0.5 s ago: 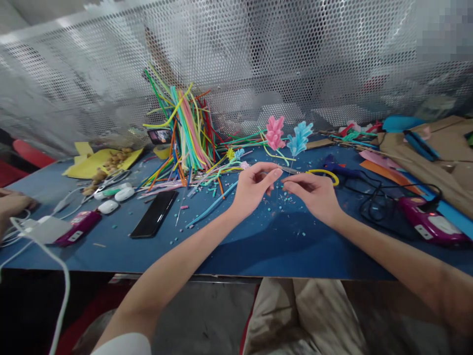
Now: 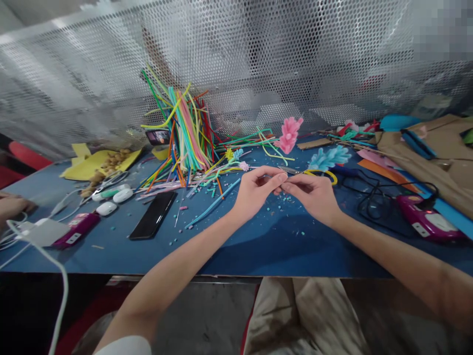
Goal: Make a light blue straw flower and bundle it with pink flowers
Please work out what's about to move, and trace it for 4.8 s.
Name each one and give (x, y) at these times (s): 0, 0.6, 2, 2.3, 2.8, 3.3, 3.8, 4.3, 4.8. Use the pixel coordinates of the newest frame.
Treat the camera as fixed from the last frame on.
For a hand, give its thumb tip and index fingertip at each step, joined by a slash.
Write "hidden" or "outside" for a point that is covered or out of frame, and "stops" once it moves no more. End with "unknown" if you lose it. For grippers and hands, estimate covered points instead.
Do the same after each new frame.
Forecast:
bright pink pipe-cleaner flower: (289, 135) (311, 138) (209, 111) (220, 118) (245, 129) (245, 130) (253, 132) (265, 134) (274, 131)
light blue pipe-cleaner flower: (329, 159) (325, 151) (220, 115) (231, 123) (253, 135) (255, 136) (265, 138) (280, 142) (284, 142)
pale pink pipe-cleaner flower: (276, 145) (276, 145) (276, 145) (276, 145) (276, 145) (285, 92) (284, 141) (293, 136) (301, 136)
left hand: (287, 178)/(286, 178) (292, 184)/(297, 177) (223, 141)/(223, 142) (231, 147)/(232, 148) (247, 158)/(248, 158) (252, 161)/(252, 161) (265, 169)/(265, 168) (276, 175)/(277, 173) (283, 177)/(284, 172)
right hand: (283, 187)/(280, 187) (284, 189)/(285, 194) (243, 172)/(242, 163) (260, 147)/(260, 144) (290, 154)/(291, 154) (298, 116)/(296, 116) (281, 171)/(284, 176) (283, 168)/(283, 170) (282, 169)/(283, 169)

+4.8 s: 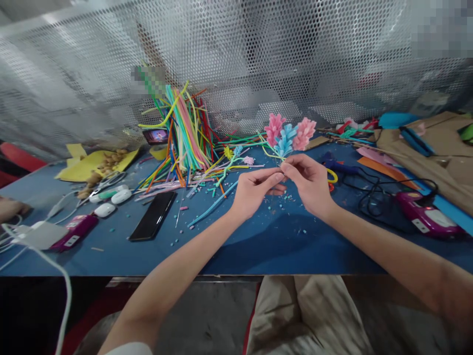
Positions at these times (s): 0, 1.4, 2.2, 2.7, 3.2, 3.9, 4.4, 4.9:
bright pink pipe-cleaner flower: (275, 129) (299, 138) (307, 151) (322, 159) (313, 159) (295, 158) (297, 165) (310, 161)
light blue pipe-cleaner flower: (285, 140) (308, 152) (312, 165) (323, 179) (328, 192) stops
pale pink pipe-cleaner flower: (304, 134) (325, 148) (329, 156) (348, 185) (349, 198) (348, 203) stops
left hand: (285, 176)/(285, 171) (284, 175)/(288, 178) (280, 180)/(279, 179) (288, 189)/(286, 191) (290, 192)/(289, 196) (290, 194)/(288, 199) stops

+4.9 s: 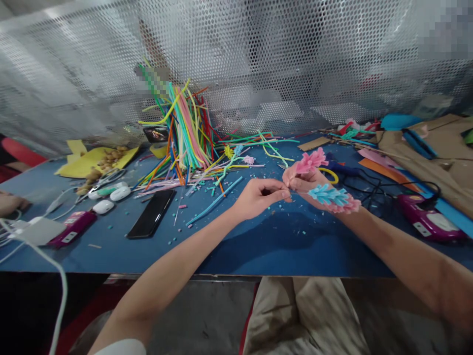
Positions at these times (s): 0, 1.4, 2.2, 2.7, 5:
bright pink pipe-cleaner flower: (310, 162) (271, 135) (258, 140) (275, 151) (323, 192)
light blue pipe-cleaner flower: (328, 195) (303, 151) (298, 145) (302, 148) (317, 165)
pale pink pipe-cleaner flower: (350, 205) (321, 150) (324, 185) (329, 180) (309, 151)
left hand: (291, 194)/(289, 201) (277, 174)/(277, 175) (275, 172)/(277, 176) (278, 174)/(279, 179) (279, 182)/(282, 187)
right hand: (292, 184)/(289, 186) (288, 171)/(286, 168) (287, 179)/(284, 178) (288, 181)/(289, 181) (289, 174)/(293, 177)

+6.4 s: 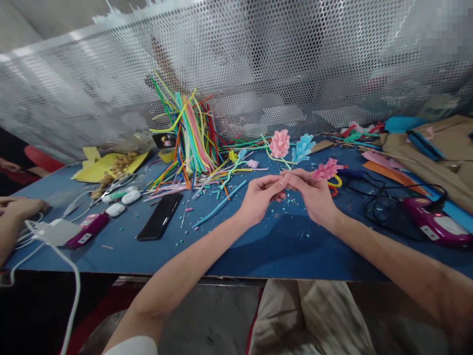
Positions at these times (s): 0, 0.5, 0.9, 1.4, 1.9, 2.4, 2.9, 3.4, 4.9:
bright pink pipe-cleaner flower: (327, 171) (327, 166) (331, 161) (331, 160) (328, 155) (320, 152) (319, 160) (319, 167) (311, 153)
light blue pipe-cleaner flower: (302, 149) (304, 146) (309, 144) (307, 142) (302, 135) (293, 136) (299, 139) (295, 137) (301, 137)
right hand: (287, 178)/(284, 176) (290, 174)/(287, 174) (293, 171)/(291, 172) (288, 180)/(284, 181) (296, 171)/(292, 174) (309, 173)/(308, 157) (312, 171)/(309, 163) (311, 169)/(312, 162) (289, 177)/(285, 175)

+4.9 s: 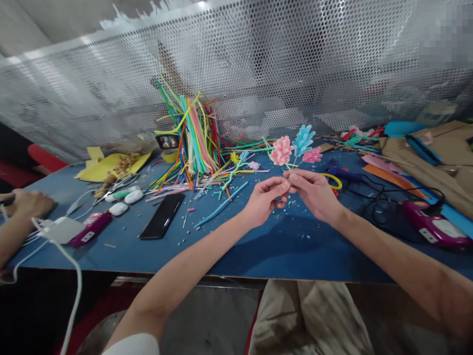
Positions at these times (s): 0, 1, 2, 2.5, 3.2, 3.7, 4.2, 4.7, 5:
bright pink pipe-cleaner flower: (312, 156) (348, 208) (339, 205) (340, 194) (338, 169) (319, 132) (286, 142) (268, 169) (300, 168)
light blue pipe-cleaner flower: (302, 140) (332, 158) (313, 154) (315, 154) (313, 143) (290, 141) (271, 139) (273, 159) (283, 163)
pale pink pipe-cleaner flower: (281, 151) (294, 160) (293, 157) (287, 156) (290, 155) (281, 125) (250, 153) (264, 159) (274, 164)
left hand: (291, 185)/(289, 188) (294, 191)/(294, 193) (292, 190)/(291, 193) (293, 190)/(292, 194) (291, 182)/(291, 182) (290, 164)/(291, 162) (282, 172)/(283, 171) (284, 181)/(287, 183) (289, 188)/(292, 190)
right hand: (290, 178)/(286, 177) (307, 182)/(304, 181) (299, 182)/(300, 180) (297, 179)/(297, 181) (292, 176)/(288, 177) (293, 174)/(287, 166) (283, 187)/(286, 192) (286, 185)/(287, 195) (288, 183)/(286, 185)

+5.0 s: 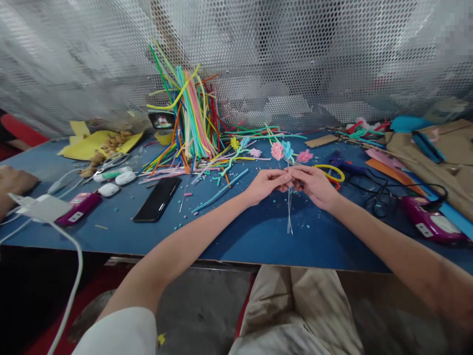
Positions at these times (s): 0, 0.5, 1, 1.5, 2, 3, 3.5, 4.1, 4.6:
bright pink pipe-cleaner flower: (305, 157) (324, 159) (324, 158) (329, 160) (333, 156) (331, 151) (332, 154) (319, 156) (307, 158)
light blue pipe-cleaner flower: (287, 151) (294, 149) (293, 146) (295, 143) (301, 139) (298, 141) (287, 147) (287, 141) (286, 136)
pale pink pipe-cleaner flower: (277, 151) (268, 153) (267, 149) (261, 155) (266, 146) (259, 158) (256, 157) (253, 158) (252, 157)
left hand: (292, 177)/(293, 180) (290, 172)/(290, 172) (289, 172)/(289, 172) (285, 164)/(287, 166) (288, 159)/(291, 160) (295, 162)/(295, 162) (288, 168)/(284, 169) (288, 164)/(284, 163) (290, 161)/(285, 161)
right hand: (290, 172)/(288, 174) (292, 170)/(293, 170) (291, 172)/(292, 170) (291, 173)/(293, 169) (293, 168)/(295, 167) (293, 170)/(296, 169) (297, 165)/(298, 167) (297, 164)/(295, 173) (289, 172)/(288, 177)

